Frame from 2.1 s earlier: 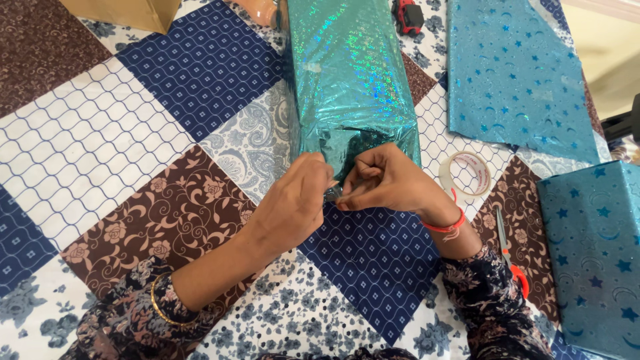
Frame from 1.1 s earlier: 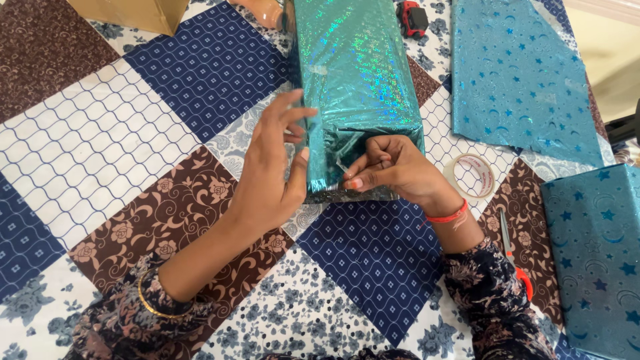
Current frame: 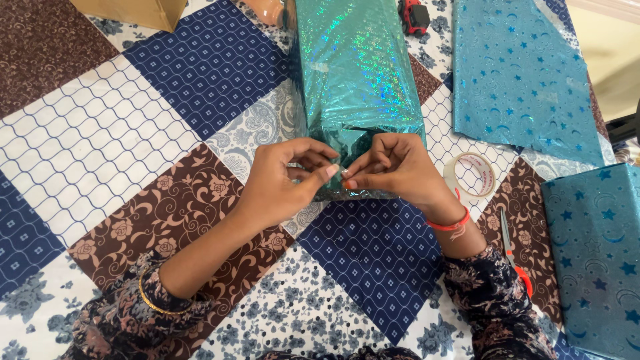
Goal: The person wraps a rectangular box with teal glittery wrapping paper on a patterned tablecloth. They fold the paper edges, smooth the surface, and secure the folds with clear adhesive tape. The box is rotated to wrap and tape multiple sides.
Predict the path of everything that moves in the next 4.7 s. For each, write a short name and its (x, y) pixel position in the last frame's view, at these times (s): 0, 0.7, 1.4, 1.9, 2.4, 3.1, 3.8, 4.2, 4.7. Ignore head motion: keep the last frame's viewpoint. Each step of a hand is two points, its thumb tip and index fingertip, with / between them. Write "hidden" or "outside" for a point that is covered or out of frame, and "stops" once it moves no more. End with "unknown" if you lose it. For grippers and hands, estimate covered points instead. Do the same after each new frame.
small piece of clear tape: (342, 171) (341, 167) (339, 168) (326, 171) (338, 182) (447, 113) (437, 115) (402, 138) (395, 149)
left hand: (331, 168)/(335, 160) (329, 163)/(335, 155) (323, 166)/(327, 162) (314, 169)/(312, 165) (308, 163)/(306, 160) (297, 157)/(297, 135) (309, 147)/(313, 118) (317, 160)/(323, 156) (305, 167)/(315, 160)
right hand: (356, 178)/(387, 169) (356, 176)/(389, 167) (355, 178)/(387, 166) (341, 182)/(376, 183) (355, 185)/(385, 180) (418, 156)/(460, 117) (395, 144)/(439, 111) (399, 154)/(399, 151) (402, 157)/(395, 153)

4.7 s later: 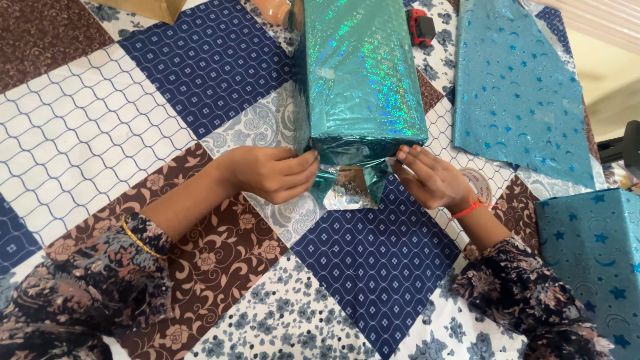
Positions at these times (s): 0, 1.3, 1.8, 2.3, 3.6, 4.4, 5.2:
box in teal glittery wrapping paper: (360, 86) (362, 79) (360, 77) (362, 73) (358, 74) (359, 78) (364, 78)
small piece of clear tape: (393, 160) (403, 152) (414, 145) (400, 153) (405, 142) (426, 132) (450, 153)
left hand: (303, 173)/(313, 167) (325, 178)/(328, 163) (317, 173)/(315, 174) (317, 166)/(317, 169) (309, 156)/(307, 160) (350, 171)/(370, 158) (359, 177)/(362, 167)
right hand: (399, 168)/(393, 164) (394, 179)/(398, 171) (381, 171)/(393, 167) (385, 170)/(389, 165) (385, 161)/(391, 155) (391, 155)/(409, 150) (394, 199)/(434, 173)

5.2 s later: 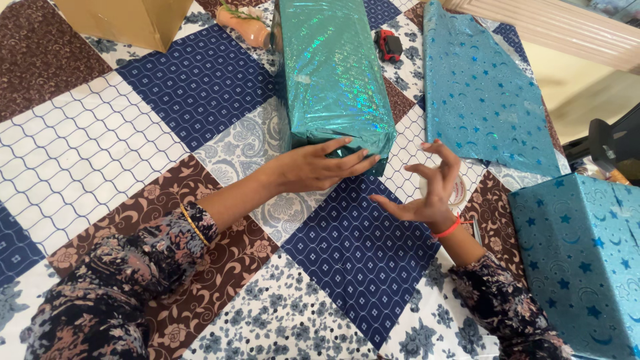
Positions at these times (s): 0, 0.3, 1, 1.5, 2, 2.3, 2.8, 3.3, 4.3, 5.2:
small piece of clear tape: (418, 147) (412, 158) (411, 199) (431, 231) (457, 230) (467, 201) (470, 186) (471, 181) hidden hidden
left hand: (339, 176)/(341, 167) (340, 215)/(351, 206) (392, 222)/(395, 197) (429, 226)/(423, 219) (457, 222)/(448, 206) (465, 189)/(459, 179) (468, 171)/(466, 163) (466, 166)/(465, 157) (417, 286)/(415, 282) (288, 143)/(308, 109)
right hand: (373, 194)/(406, 166) (374, 208)/(398, 177) (434, 197)/(437, 179) (439, 239)/(446, 227) (460, 237)/(469, 230) (473, 206)/(484, 202) (475, 187)/(482, 183) (479, 183)/(493, 185) (495, 178)/(503, 184) (389, 123)/(393, 121)

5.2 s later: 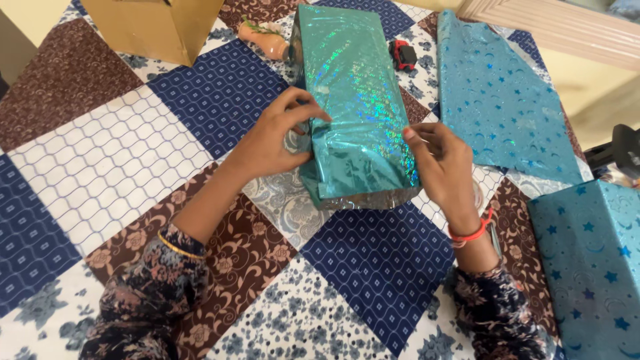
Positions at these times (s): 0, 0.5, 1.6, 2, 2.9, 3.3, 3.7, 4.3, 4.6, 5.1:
small piece of clear tape: hidden hidden hidden hidden hidden hidden hidden (486, 177) (473, 186) (481, 183)
left hand: (309, 154)/(328, 121) (312, 155)/(327, 121) (330, 159)/(338, 152) (330, 154)/(342, 149) (319, 176)/(323, 170) (310, 178)/(315, 172) (319, 205)/(316, 188) (401, 245)/(399, 235) (449, 210)/(442, 191) (442, 206)/(436, 197)
right hand: (409, 134)/(413, 131) (402, 136)/(411, 120) (421, 175)/(409, 166) (389, 143)/(412, 119) (389, 178)/(388, 173) (387, 174)/(382, 166) (381, 205)/(382, 175) (488, 173)/(492, 171) (473, 199)/(476, 184) (491, 193)/(484, 182)

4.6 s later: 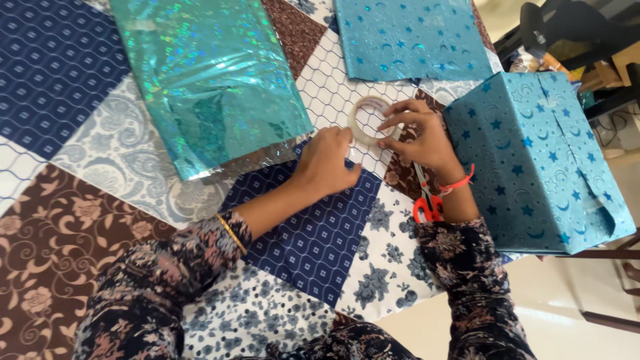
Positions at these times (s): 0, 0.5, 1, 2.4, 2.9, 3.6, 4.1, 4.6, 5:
box in teal glittery wrapping paper: (205, 48) (205, 48) (205, 48) (194, 54) (191, 56) stops
left hand: (359, 164)/(348, 145) (354, 159)/(347, 150) (339, 207)/(350, 157) (169, 156)/(143, 104) (158, 151)/(165, 119) (170, 146)/(190, 138) (187, 178)/(201, 167) (175, 166)/(182, 159) (184, 183)/(190, 178)
right hand: (382, 145)/(381, 129) (397, 136)/(388, 126) (405, 137)/(394, 123) (278, 145)/(273, 82) (277, 119)/(274, 82) (278, 136)/(265, 127) (275, 139)/(269, 137) (285, 145)/(274, 138) (286, 146)/(274, 137)

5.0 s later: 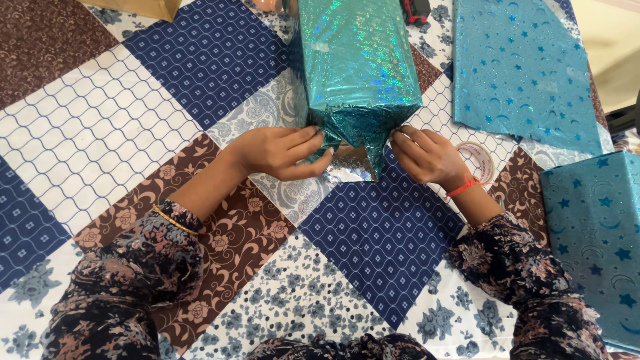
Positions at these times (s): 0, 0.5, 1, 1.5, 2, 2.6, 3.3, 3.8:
left hand: (318, 156)/(328, 152) (307, 147)/(311, 144) (303, 149)/(310, 141) (310, 156)/(320, 143) (316, 169)/(334, 135) (320, 183)/(327, 144) (319, 158)/(336, 124) (322, 153)/(338, 123)
right hand: (401, 150)/(394, 139) (400, 145)/(393, 138) (402, 150)/(393, 137) (396, 154)/(386, 137) (392, 159)/(382, 135) (393, 160)/(380, 145) (385, 162)/(390, 156) (386, 159)/(389, 155)

